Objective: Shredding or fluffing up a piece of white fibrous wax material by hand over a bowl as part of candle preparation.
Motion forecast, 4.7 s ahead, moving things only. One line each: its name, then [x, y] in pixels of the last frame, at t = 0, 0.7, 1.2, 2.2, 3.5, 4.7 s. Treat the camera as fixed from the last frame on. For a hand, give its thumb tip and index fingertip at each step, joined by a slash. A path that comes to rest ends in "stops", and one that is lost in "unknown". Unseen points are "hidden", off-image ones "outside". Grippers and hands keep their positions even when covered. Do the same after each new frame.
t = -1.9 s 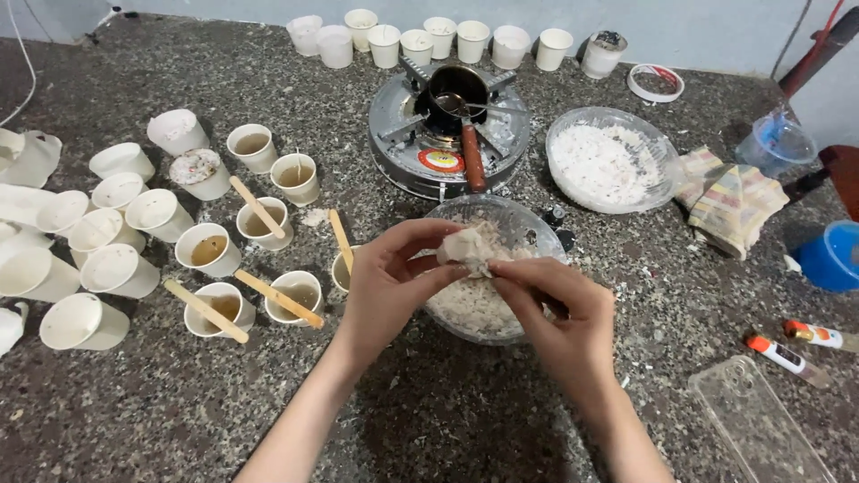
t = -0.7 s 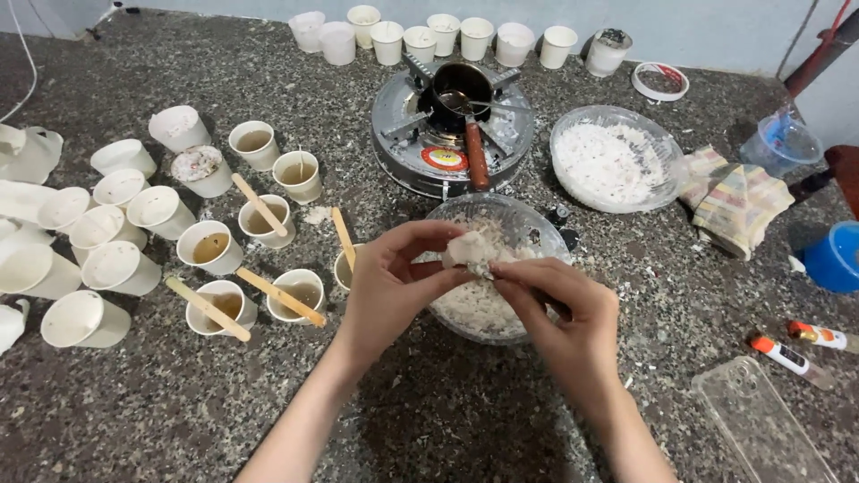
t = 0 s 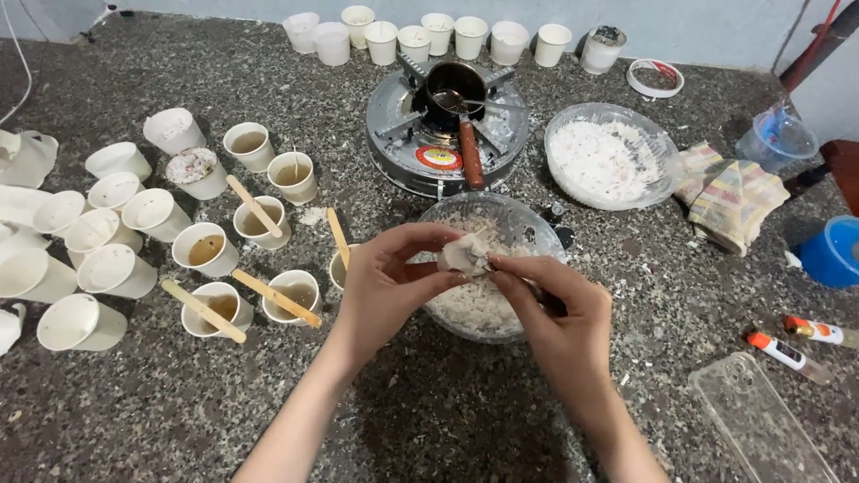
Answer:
small metal craft knife: [490, 264] [484, 271] [502, 253] [485, 268] [483, 272] [525, 243]
left hand: [462, 276]/[462, 236] [466, 276]/[455, 234] [478, 283]/[474, 237] [461, 275]/[462, 232] [463, 276]/[465, 237] [472, 284]/[471, 240]
right hand: [496, 280]/[492, 258] [490, 275]/[487, 264] [512, 263]/[508, 248] [495, 281]/[491, 265] [494, 281]/[488, 266] [537, 255]/[528, 238]

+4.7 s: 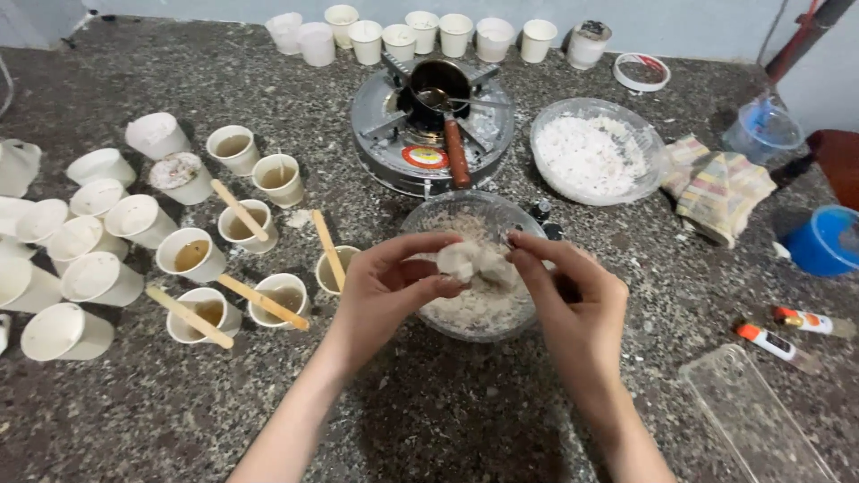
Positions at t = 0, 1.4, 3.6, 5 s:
white wax chunk: [458, 262] [441, 239] [447, 252] [451, 263]
small metal craft knife: [510, 241] hidden hidden [484, 264]
left hand: [459, 285]/[457, 241] [446, 261]/[436, 224] [451, 274]/[448, 233] [454, 290]/[456, 243]

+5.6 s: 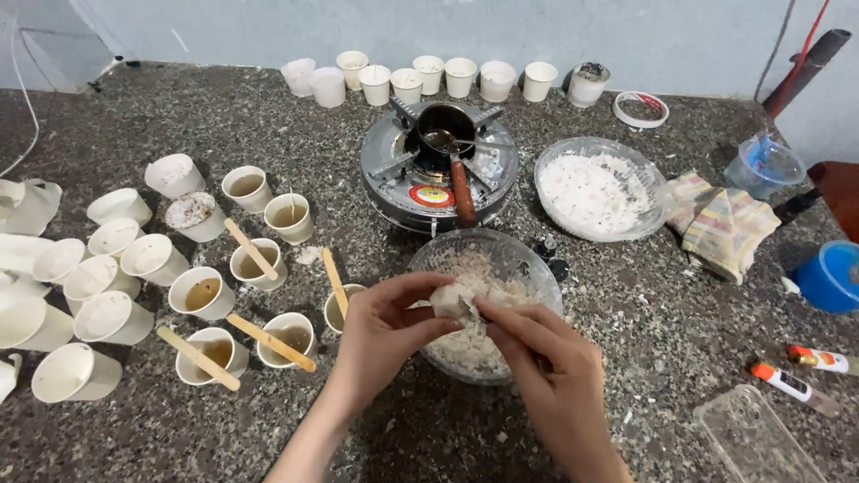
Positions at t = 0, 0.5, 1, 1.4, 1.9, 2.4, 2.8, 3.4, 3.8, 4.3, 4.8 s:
small metal craft knife: [475, 311] [469, 318] [475, 313] [489, 311] [478, 310] [469, 319] [472, 314] [483, 308] [493, 307] [478, 315] [473, 317]
left hand: [457, 324]/[456, 283] [451, 319]/[447, 276] [456, 325]/[452, 278] [454, 314]/[447, 275] [463, 317]/[459, 277] [456, 317]/[453, 276] [460, 316]/[454, 277] [464, 321]/[460, 281] [449, 303]/[452, 270] [457, 317]/[456, 277] [456, 319]/[457, 281]
right hand: [491, 331]/[475, 299] [484, 336]/[469, 305] [489, 333]/[479, 299] [497, 328]/[488, 293] [490, 329]/[479, 298] [485, 338]/[473, 307] [486, 334]/[473, 304] [495, 327]/[484, 296] [501, 321]/[495, 287] [487, 331]/[475, 303] [486, 335]/[472, 310]

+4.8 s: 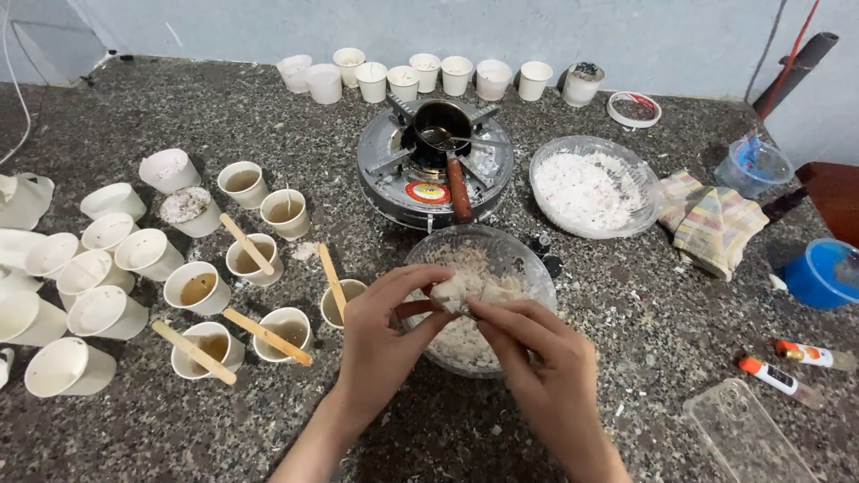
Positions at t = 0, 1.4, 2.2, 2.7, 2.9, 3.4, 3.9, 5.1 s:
left hand: [452, 312]/[453, 274] [460, 312]/[453, 274] [450, 313]/[439, 277] [449, 312]/[436, 282] [452, 314]/[438, 282] [456, 317]/[437, 284] [456, 318]/[439, 286] [459, 319]/[440, 292]

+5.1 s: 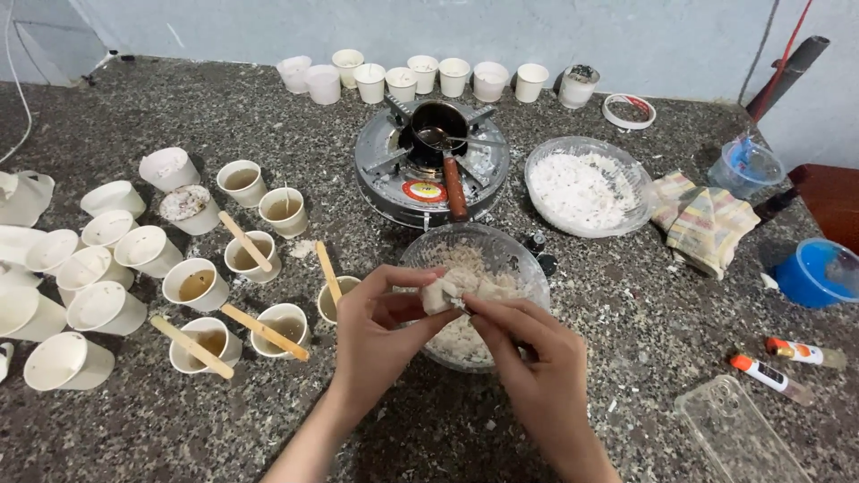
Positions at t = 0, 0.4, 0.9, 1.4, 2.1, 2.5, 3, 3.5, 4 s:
small metal craft knife: [462, 306] [477, 297] [458, 311] [468, 304] [459, 309] [461, 320] [458, 311] [465, 314] [474, 305]

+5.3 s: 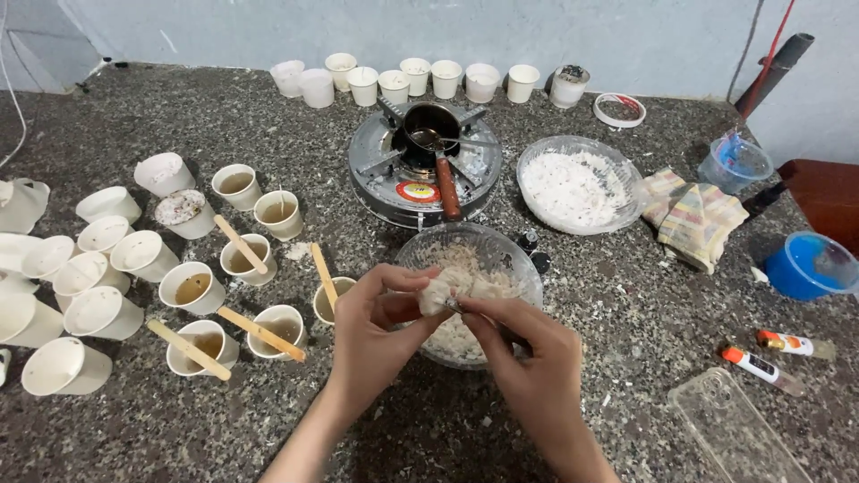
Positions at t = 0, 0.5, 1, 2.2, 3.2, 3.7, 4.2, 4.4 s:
small metal craft knife: [456, 309] [467, 301] [474, 293] [471, 298] [458, 306] [456, 312] [476, 292] [472, 296]
left hand: [444, 315]/[425, 296] [447, 318]/[427, 294] [450, 319]/[430, 293] [447, 320]/[438, 282] [445, 320]/[443, 280] [445, 315]/[439, 278] [453, 326]/[448, 285] [442, 311]/[438, 271]
right hand: [466, 319]/[460, 301] [473, 313]/[468, 298] [480, 309]/[478, 286] [478, 314]/[471, 295] [472, 320]/[465, 298] [467, 326]/[460, 306] [489, 306]/[483, 295] [484, 311]/[479, 294]

